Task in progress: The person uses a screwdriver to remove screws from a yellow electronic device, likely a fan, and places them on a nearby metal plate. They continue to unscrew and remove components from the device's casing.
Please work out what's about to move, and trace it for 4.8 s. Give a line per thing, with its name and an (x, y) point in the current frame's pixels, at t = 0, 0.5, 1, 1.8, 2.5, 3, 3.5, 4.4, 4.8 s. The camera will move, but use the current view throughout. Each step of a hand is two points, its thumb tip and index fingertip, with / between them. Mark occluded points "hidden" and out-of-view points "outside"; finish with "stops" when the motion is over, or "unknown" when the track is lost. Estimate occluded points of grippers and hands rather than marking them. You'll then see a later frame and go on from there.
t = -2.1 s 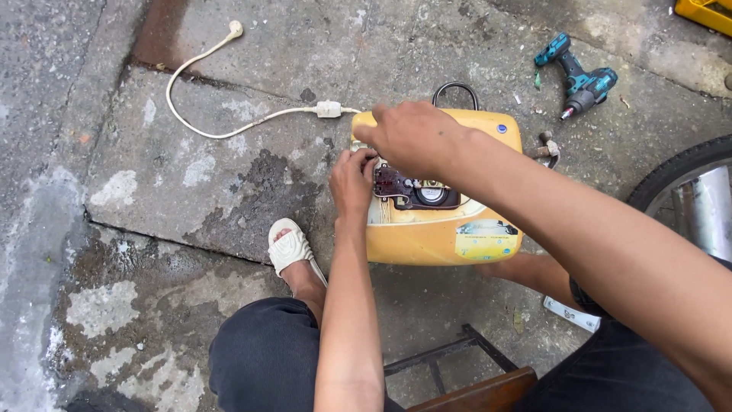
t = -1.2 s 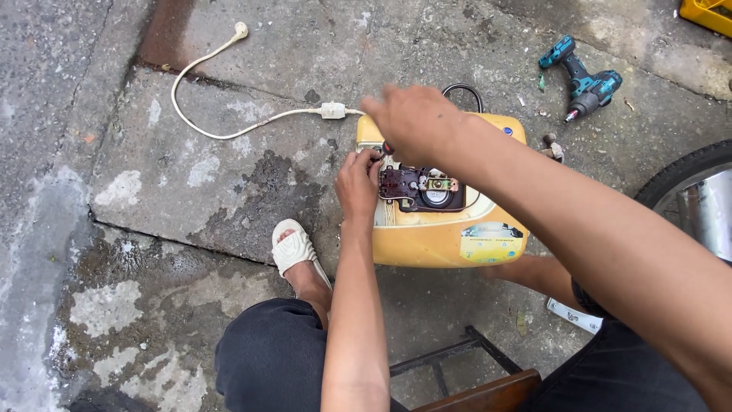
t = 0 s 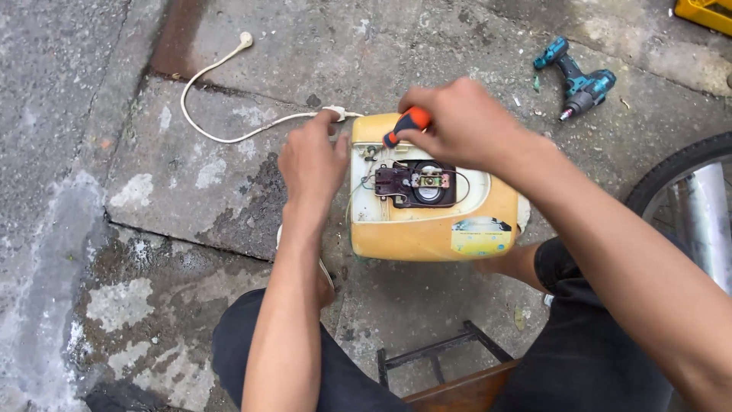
orange and blue screwdriver: (403, 128) outside (587, 307) (582, 304) (659, 156) (425, 103) (508, 48) (483, 52) (489, 60)
small metal screw: hidden hidden hidden hidden hidden (394, 104) (391, 93) (373, 83) (385, 98)
left hand: (342, 138)/(338, 119) (370, 177)/(358, 165) (381, 225)/(367, 192) (395, 224)/(375, 191) (493, 130)/(499, 107) (397, 111)/(390, 97) (373, 99)/(376, 88) (370, 92)/(367, 83) (381, 104)/(383, 101)
right hand: (409, 136)/(407, 115) outside (580, 313)/(586, 304) (579, 316)/(587, 306) (655, 148)/(635, 130) (408, 109)/(404, 99) (527, 10)/(530, 29) (491, 35)/(520, 20) (493, 62)/(524, 29)

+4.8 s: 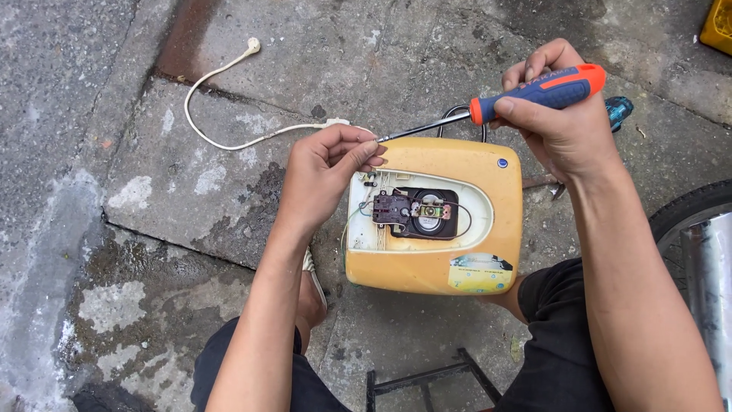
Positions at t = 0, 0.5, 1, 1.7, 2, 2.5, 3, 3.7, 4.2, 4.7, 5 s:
orange and blue screwdriver: (494, 108) (480, 110) (391, 135) (367, 159) (358, 167) (351, 169) (363, 160) stops
left hand: (374, 146)/(377, 142) (373, 155)/(374, 147) (370, 180)/(364, 174) (361, 183)/(353, 186) (345, 186)/(348, 176) (343, 185)/(362, 158) (364, 182)/(370, 161) (376, 181)/(370, 154) (364, 181)/(372, 148) (367, 184)/(371, 148) (371, 182)/(366, 147)
right hand: (498, 110)/(534, 78) (485, 82)/(522, 99) (361, 155)/(389, 129) (359, 176)/(356, 143) (354, 182)/(356, 154) (334, 186)/(376, 160) (341, 162)/(392, 157) (358, 184)/(381, 155) (344, 177)/(381, 151) (358, 175)/(367, 146) (359, 170)/(374, 145)

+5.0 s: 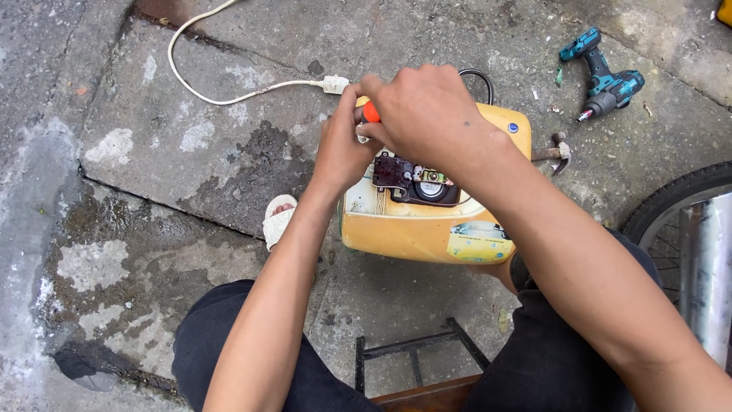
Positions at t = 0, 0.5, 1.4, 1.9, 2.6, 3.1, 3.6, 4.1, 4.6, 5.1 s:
right hand: (367, 122)/(385, 95) (369, 134)/(375, 105) (371, 125)/(381, 103) (343, 123)/(392, 102) (344, 122)/(391, 104) (380, 126)/(375, 106) (373, 131)/(380, 101) (380, 128)/(379, 105) (369, 133)/(363, 102) (353, 111)/(391, 101)

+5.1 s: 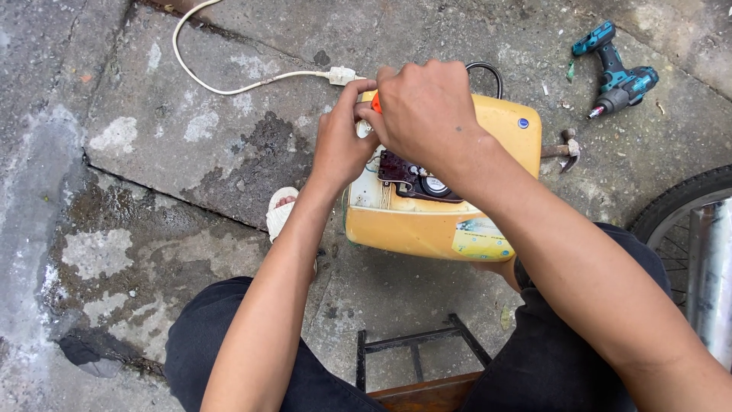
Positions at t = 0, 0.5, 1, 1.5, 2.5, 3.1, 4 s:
orange and blue screwdriver: (376, 105) (373, 116) (369, 108) (388, 105) (386, 112) (389, 115) (381, 112)
left hand: (375, 132)/(379, 89) (382, 130)/(378, 99) (366, 134)/(376, 98) (378, 130)/(394, 111) (389, 128)/(387, 97) (387, 128)/(389, 101) (375, 131)/(397, 100)
right hand: (359, 103)/(398, 92) (385, 122)/(378, 101) (356, 124)/(382, 91) (377, 116)/(407, 94) (382, 127)/(384, 97) (367, 115)/(413, 115) (360, 128)/(406, 93)

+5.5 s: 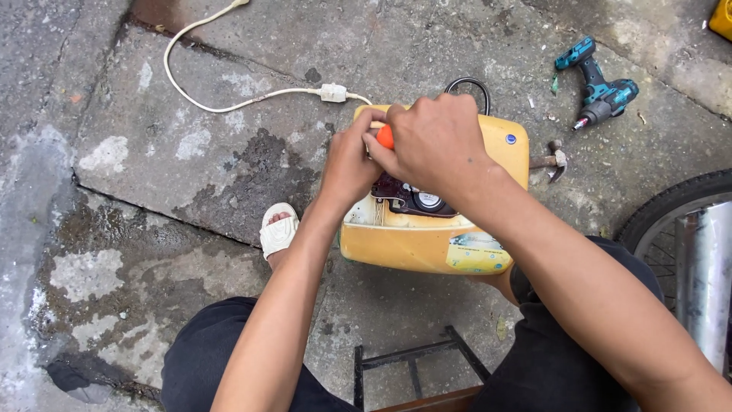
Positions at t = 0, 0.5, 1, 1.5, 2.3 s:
left hand: (387, 156)/(391, 125) (388, 153)/(391, 120) (388, 153)/(392, 119) (357, 154)/(357, 97) (322, 129)/(314, 100)
right hand: (370, 141)/(406, 131) (370, 133)/(407, 132) (367, 132)/(409, 125) (371, 127)/(410, 124) (381, 155)/(389, 162)

